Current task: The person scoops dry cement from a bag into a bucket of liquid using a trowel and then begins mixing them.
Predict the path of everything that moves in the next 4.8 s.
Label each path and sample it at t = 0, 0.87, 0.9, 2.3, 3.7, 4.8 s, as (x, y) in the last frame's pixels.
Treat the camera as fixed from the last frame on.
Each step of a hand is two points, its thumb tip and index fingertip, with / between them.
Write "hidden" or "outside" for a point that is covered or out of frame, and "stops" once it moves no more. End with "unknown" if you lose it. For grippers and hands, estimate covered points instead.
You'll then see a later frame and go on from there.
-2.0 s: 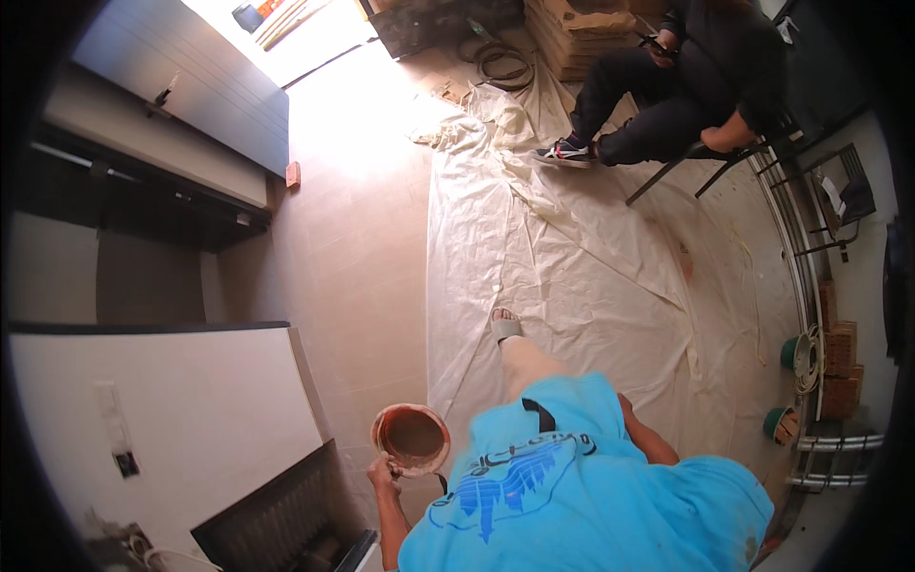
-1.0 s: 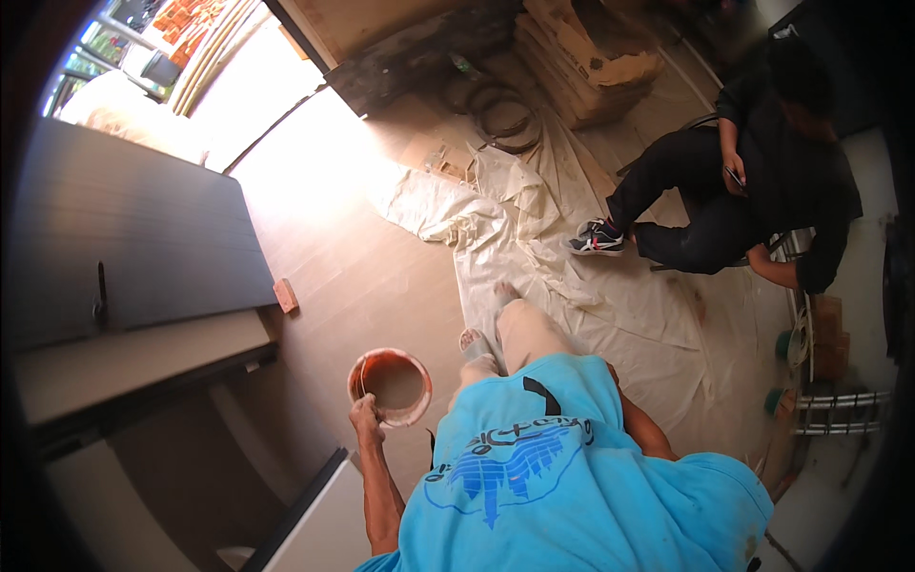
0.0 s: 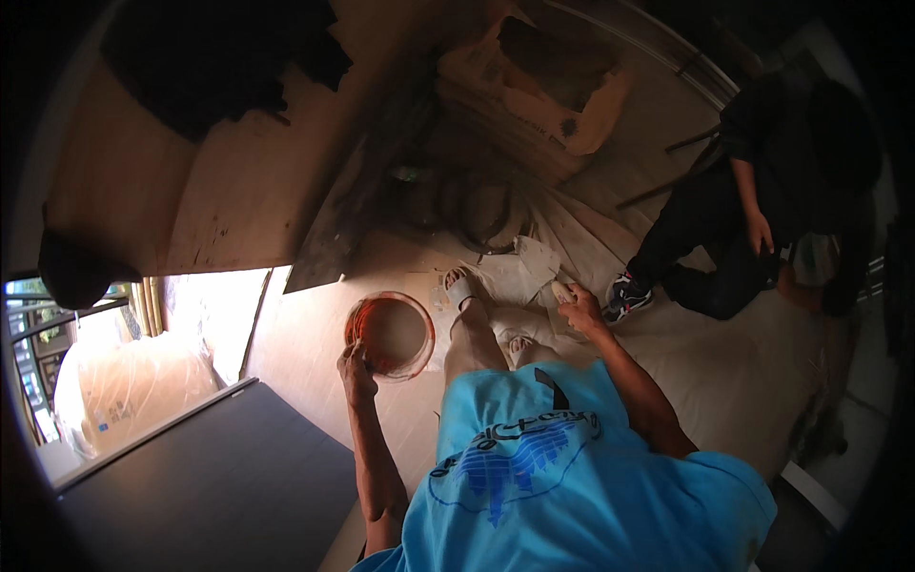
orange plastic bucket: (390, 335) (436, 179) (439, 178) (468, 168) stops
trowel with wooden handle: (543, 270) (556, 153) (559, 148) (575, 87) (561, 116) (558, 100)
left hand: (361, 342)/(366, 346) (417, 179)/(418, 180) (420, 178)/(421, 178) (455, 173)/(456, 174) (448, 180)/(448, 184) (453, 183)/(453, 183)
right hand: (562, 304)/(566, 285) (562, 189)/(561, 188) (563, 183)/(563, 183) (584, 106)/(588, 101) (583, 126)/(582, 121) (583, 111)/(580, 112)

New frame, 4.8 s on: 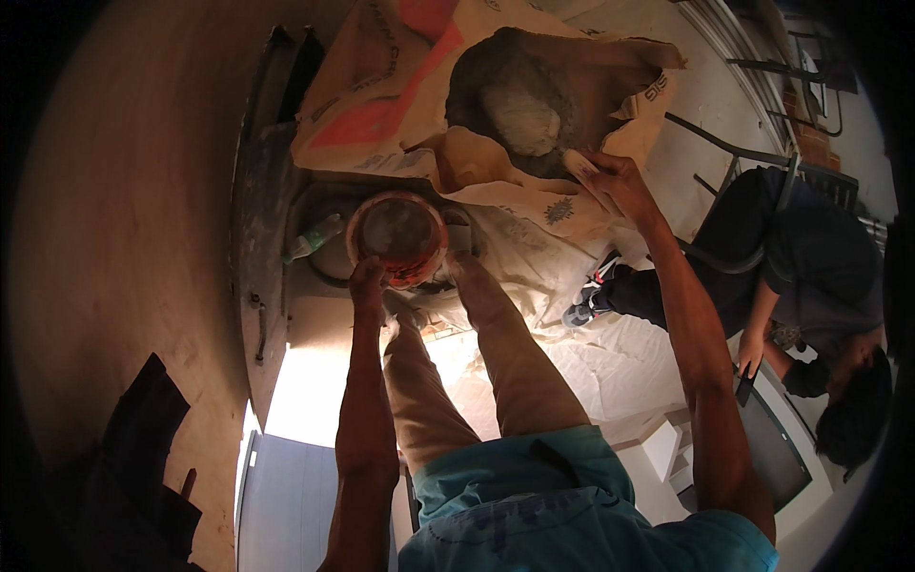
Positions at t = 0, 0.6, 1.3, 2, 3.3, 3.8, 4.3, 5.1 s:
trowel with wooden handle: (538, 133) (556, 139) (457, 261) (417, 256) (412, 240) (470, 261) (556, 78) (492, 117)
right hand: (586, 175)/(576, 159) (615, 208)/(598, 181) (508, 288)/(498, 268) (456, 271)/(448, 254) (449, 264)/(441, 243) (518, 305)/(508, 279) (585, 129)/(591, 110) (538, 154)/(533, 131)

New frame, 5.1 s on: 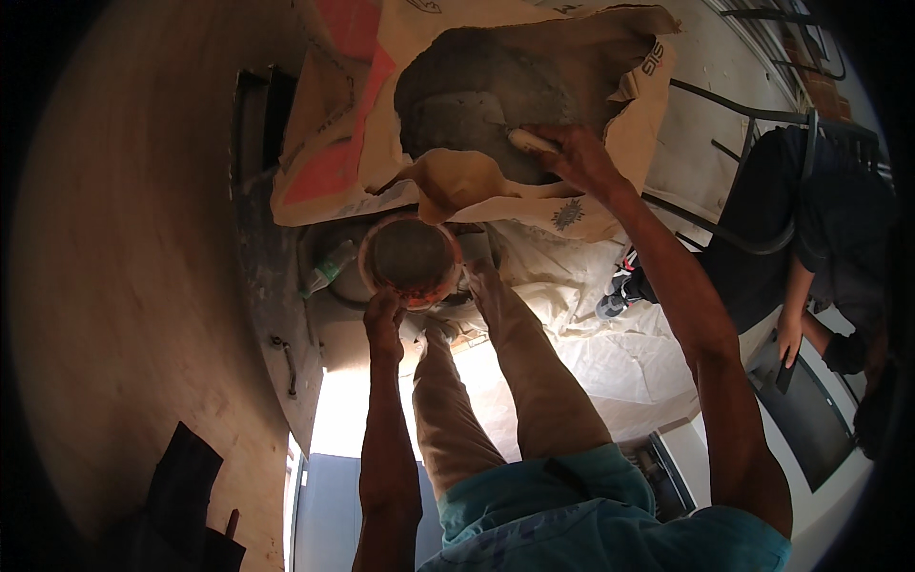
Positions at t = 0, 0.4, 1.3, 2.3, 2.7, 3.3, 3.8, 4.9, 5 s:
trowel with wooden handle: (479, 123) (480, 136) (481, 168) (496, 134) (516, 143) (490, 268) (438, 263) (427, 259) (427, 259)
right hand: (536, 155)/(526, 130) (538, 167)/(525, 141) (510, 180)/(483, 163) (556, 159)/(540, 141) (587, 183)/(573, 160) (565, 302)/(543, 269) (482, 279)/(471, 263) (469, 269)/(455, 256) (468, 268)/(452, 256)

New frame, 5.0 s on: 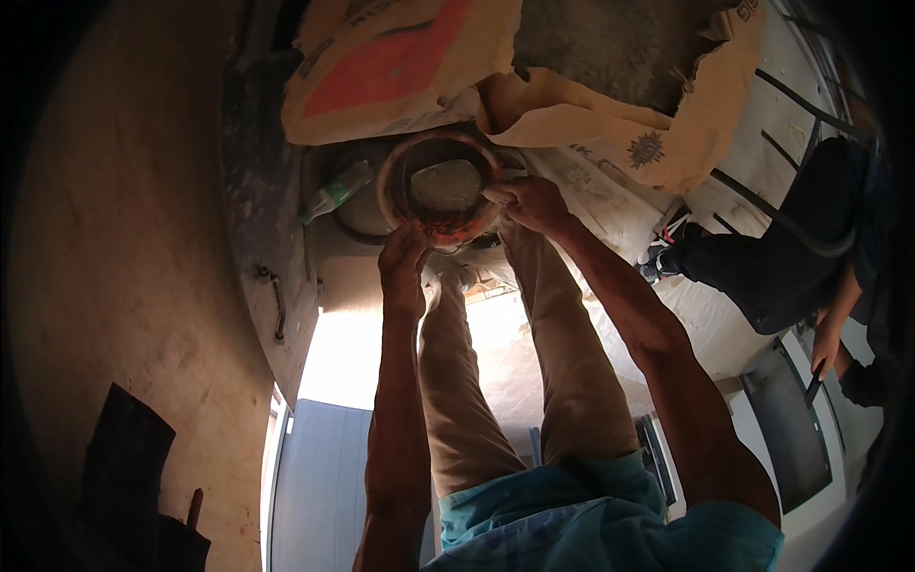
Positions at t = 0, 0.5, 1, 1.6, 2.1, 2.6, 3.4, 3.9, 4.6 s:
trowel with wooden handle: (460, 187) (461, 181) (467, 171) (541, 206) (689, 19) (659, 50) (642, 77) (617, 97) (624, 62)
right hand: (507, 205)/(490, 188) (508, 206)/(490, 180) (518, 205)/(502, 184) (604, 268)/(591, 235) (726, 96)/(728, 71) (700, 94)/(698, 65) (706, 131)/(697, 102) (684, 135)/(665, 109) (710, 119)/(686, 95)

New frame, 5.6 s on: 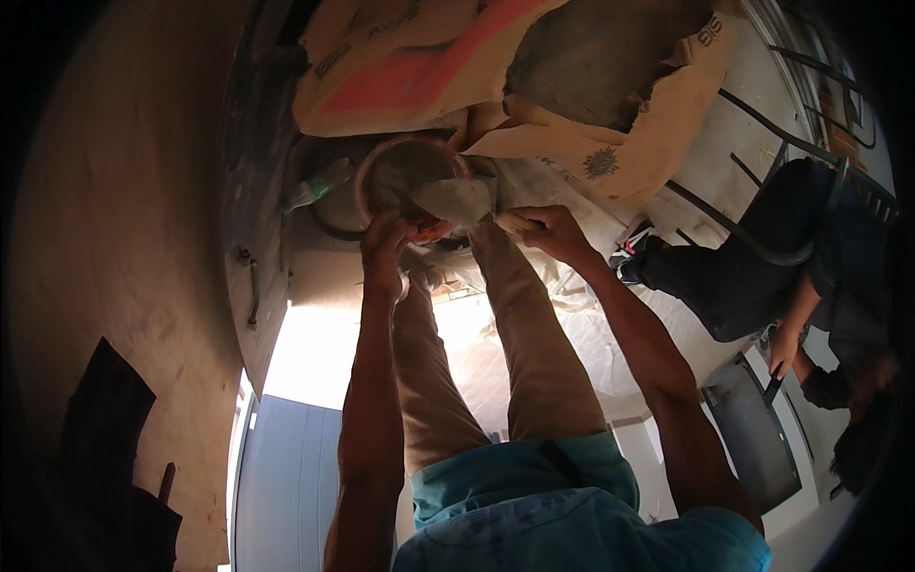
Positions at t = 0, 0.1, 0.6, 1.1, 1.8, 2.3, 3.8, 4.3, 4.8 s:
orange plastic bucket: (409, 186) (406, 190) (400, 192) (391, 200) (357, 240) (331, 295) (329, 308) (353, 329) (353, 329)
trowel with wooden handle: (467, 204) (453, 198) (441, 191) (441, 186) (449, 204) (428, 240) (411, 257) (526, 176) (656, 101)
open brown paper cement bag: (526, 71) (526, 71) (526, 71) (526, 71) (526, 71) (526, 71) (526, 71) (526, 71) (536, 43)
left hand: (398, 227)/(398, 213) (399, 227)/(398, 213) (405, 225)/(404, 212) (412, 228)/(408, 213) (410, 265)/(403, 252) (341, 345)/(351, 332) (332, 342)/(320, 337) (399, 217)/(363, 191) (405, 118)/(392, 104)
right hand: (525, 236)/(514, 212) (510, 232)/(499, 210) (486, 222)/(478, 204) (480, 222)/(472, 200) (498, 259)/(485, 230) (482, 289)/(471, 266) (462, 304)/(459, 279) (554, 276)/(556, 235) (654, 193)/(664, 182)

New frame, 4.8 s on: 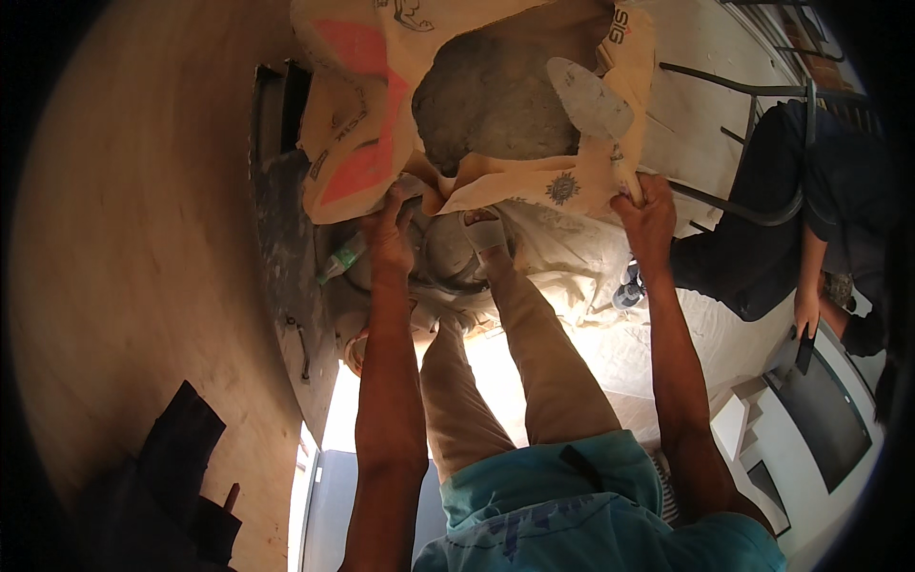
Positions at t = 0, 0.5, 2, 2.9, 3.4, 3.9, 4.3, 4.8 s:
trowel with wooden handle: (598, 114) (603, 72) (600, 50) (607, 11) (635, 2) outside outside outside
open brown paper cement bag: (476, 103) (482, 103) (481, 105) (462, 106) (470, 85) (469, 75) (429, 65) (419, 66)
left hand: (393, 194)/(383, 183) (376, 194)/(357, 184) (475, 207)/(475, 178) (437, 271)/(450, 255) (442, 245)/(457, 225) (430, 249)/(440, 223) (422, 249)/(428, 225) (426, 210)/(420, 195)
right hand: (619, 201)/(628, 187) (618, 146)/(622, 129) (619, 166)/(627, 156) (636, 144)/(635, 122) (660, 124)/(658, 110) (647, 86)/(644, 76) (593, 2)/(593, 1) (640, 60)/(630, 48)

